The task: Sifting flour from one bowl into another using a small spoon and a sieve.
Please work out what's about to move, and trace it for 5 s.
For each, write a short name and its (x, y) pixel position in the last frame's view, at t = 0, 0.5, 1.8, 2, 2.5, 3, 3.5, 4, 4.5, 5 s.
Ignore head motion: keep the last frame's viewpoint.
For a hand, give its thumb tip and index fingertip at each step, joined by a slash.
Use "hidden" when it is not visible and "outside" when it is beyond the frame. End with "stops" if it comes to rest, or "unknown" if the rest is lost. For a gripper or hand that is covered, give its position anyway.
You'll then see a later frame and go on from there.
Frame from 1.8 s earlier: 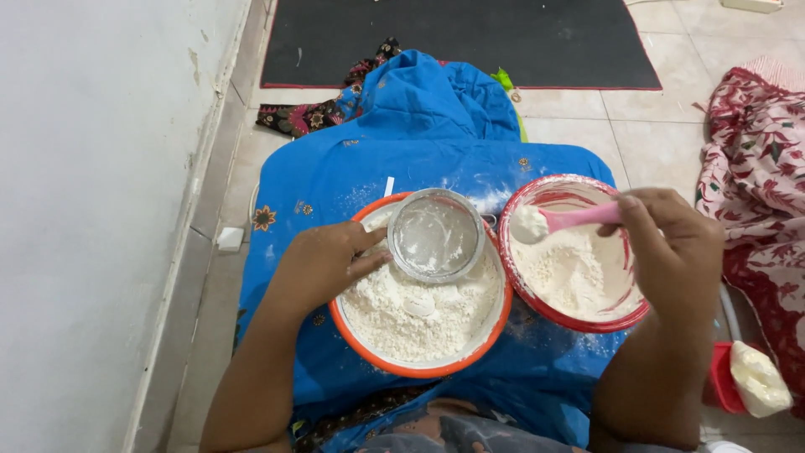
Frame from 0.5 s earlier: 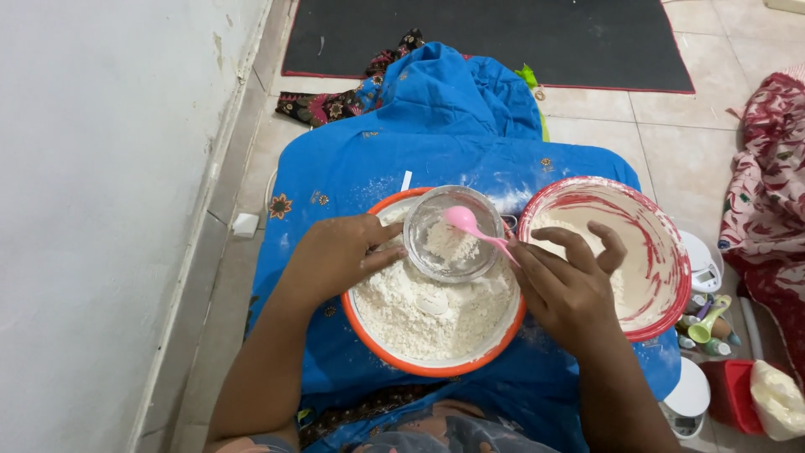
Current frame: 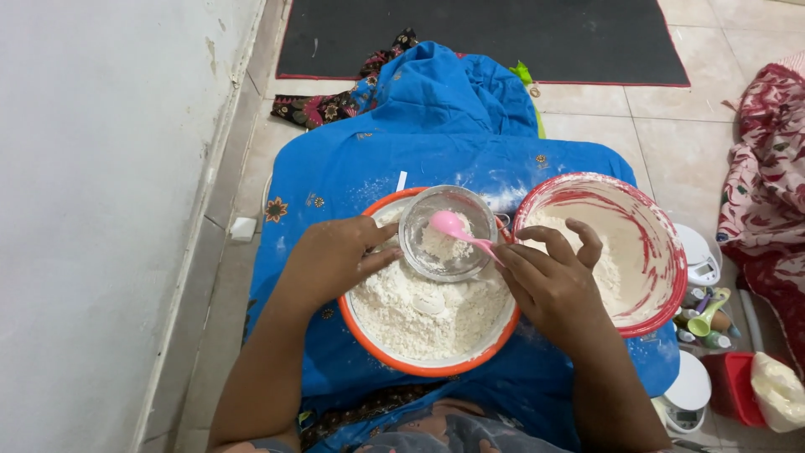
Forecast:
pink plastic spoon: (465, 235) (463, 241) (477, 269) (466, 260) (460, 231) (476, 259) (459, 245) (470, 255) (459, 253) (448, 254)
right hand: (498, 260)/(493, 249) (496, 262)/(484, 245) (493, 281)/(493, 280) (494, 272)/(483, 270) (490, 262)/(482, 245) (503, 276)/(497, 268) (500, 268)/(481, 254) (498, 271)/(488, 260) (493, 269)/(478, 260) (485, 273)/(473, 262)

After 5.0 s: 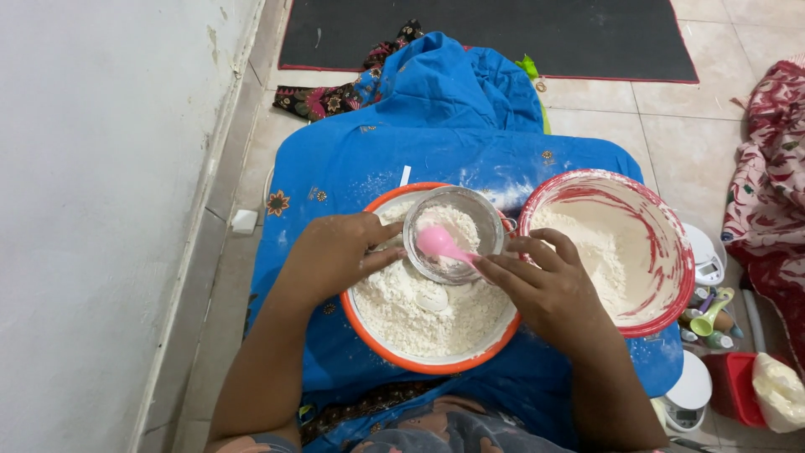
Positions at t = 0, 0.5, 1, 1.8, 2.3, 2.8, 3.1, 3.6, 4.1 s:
pink plastic spoon: (453, 250) (477, 265) (460, 227) (467, 242) (470, 246) (458, 259) (465, 257) (476, 228) (474, 258)
right hand: (490, 269)/(477, 258) (497, 275)/(491, 268) (497, 261)/(485, 242) (497, 266)/(493, 254) (498, 268)/(497, 259) (491, 278)/(490, 269) (501, 278)/(499, 269) (503, 259)/(503, 245) (509, 274)/(503, 261)

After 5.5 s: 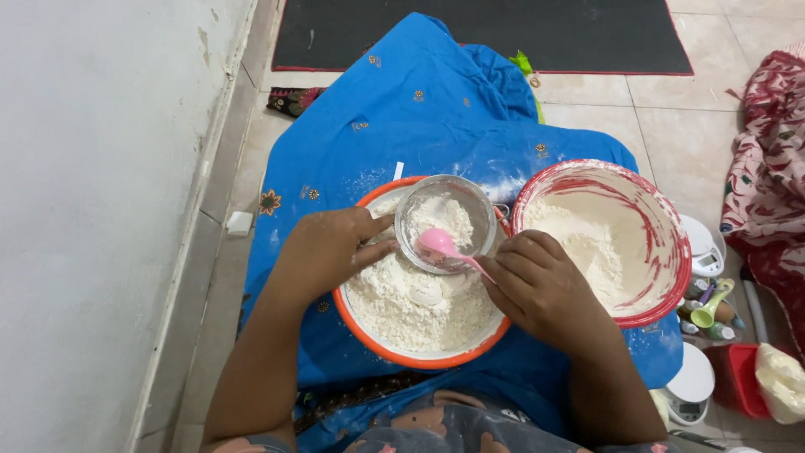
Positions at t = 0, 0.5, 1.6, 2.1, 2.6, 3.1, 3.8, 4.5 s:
pink plastic spoon: (453, 253) (454, 248) (453, 249) (446, 234) (465, 257) (452, 249) (470, 223) (453, 237)
left hand: (392, 241)/(387, 229) (393, 239)/(387, 227) (392, 241)/(394, 220) (393, 242)/(392, 224) (391, 238)/(392, 216) stops
right hand: (480, 275)/(478, 260) (482, 270)/(478, 254) (483, 268)/(481, 258) (481, 261)/(469, 241) (486, 277)/(485, 258) (486, 268)/(482, 258) (494, 250)/(495, 236) (487, 259)/(482, 246)

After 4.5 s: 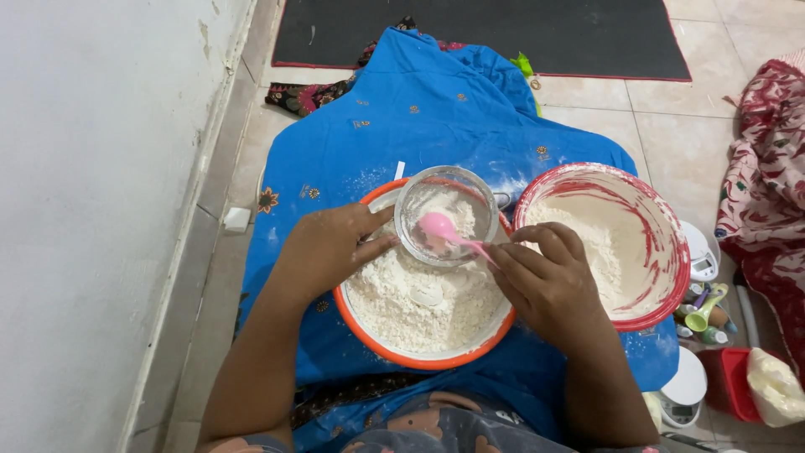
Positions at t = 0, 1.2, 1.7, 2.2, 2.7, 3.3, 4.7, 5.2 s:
pink plastic spoon: (455, 238) (456, 239) (464, 254) (492, 245) (448, 235) (472, 251) (478, 260) (484, 257)
right hand: (488, 260)/(484, 247) (488, 260)/(484, 247) (493, 268)/(492, 254) (524, 261)/(515, 257) (489, 259)/(470, 244) (489, 276)/(485, 258) (500, 272)/(488, 269) (505, 273)/(493, 268)

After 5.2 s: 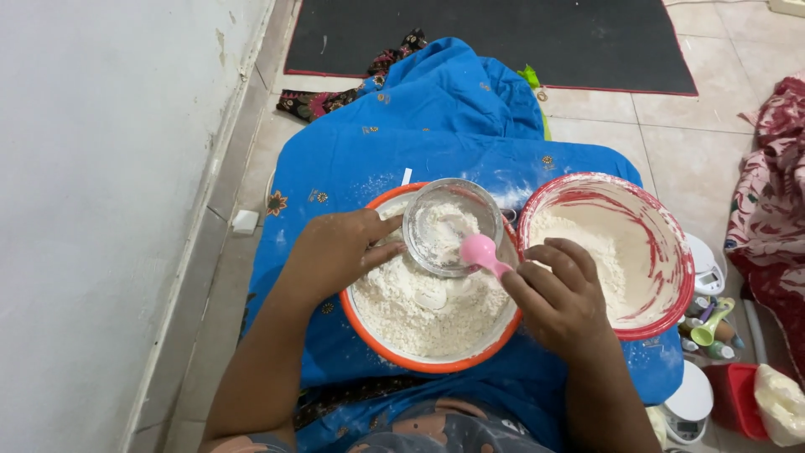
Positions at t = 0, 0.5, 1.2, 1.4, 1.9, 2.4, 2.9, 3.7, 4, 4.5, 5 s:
pink plastic spoon: (491, 260) (487, 255) (457, 245) (461, 240) (458, 243) (487, 217) (457, 254) (474, 227) (458, 248) (479, 242) (493, 225)
right hand: (511, 277)/(499, 272) (522, 267)/(507, 260) (491, 267)/(484, 254) (497, 266)/(489, 249) (492, 267)/(488, 253) (509, 251)/(512, 239) (490, 272)/(491, 265) (502, 255)/(503, 244) (491, 268)/(491, 259) (509, 259)/(511, 251) (521, 253)/(526, 245)

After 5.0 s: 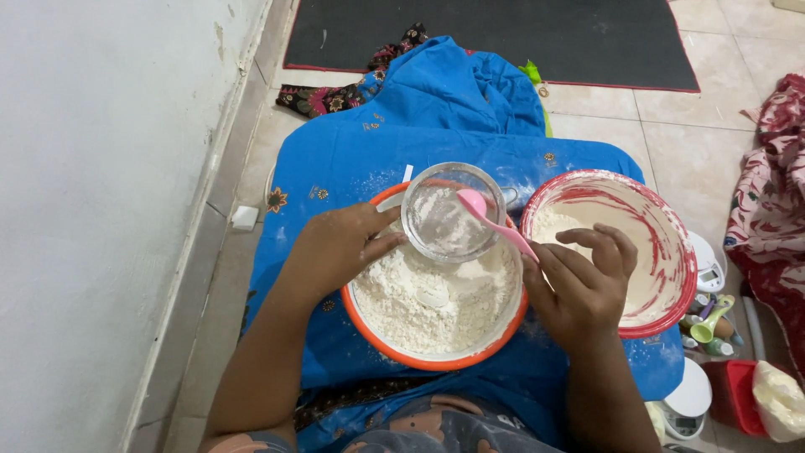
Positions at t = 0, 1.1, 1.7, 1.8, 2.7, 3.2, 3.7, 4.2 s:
pink plastic spoon: (494, 224) (464, 237) (486, 251) (487, 248) (487, 254) (483, 253) (502, 276) (515, 276)
round metal sieve: (453, 211) (442, 176) (445, 178) (444, 178) (446, 181) (449, 185) (449, 194) (450, 197)
left hand: (397, 237)/(402, 211) (398, 217)/(389, 218) (400, 217)/(388, 225) (399, 218)/(393, 193) (400, 220)/(392, 218) (399, 223)/(393, 203) (401, 229)/(392, 205) (401, 230)/(393, 205)
right hand: (523, 252)/(528, 243) (478, 248)/(469, 239) (510, 252)/(498, 251) (512, 265)/(503, 247) (524, 257)/(511, 252) (522, 267)/(513, 258) (543, 298)/(544, 290) (561, 301)/(562, 299)

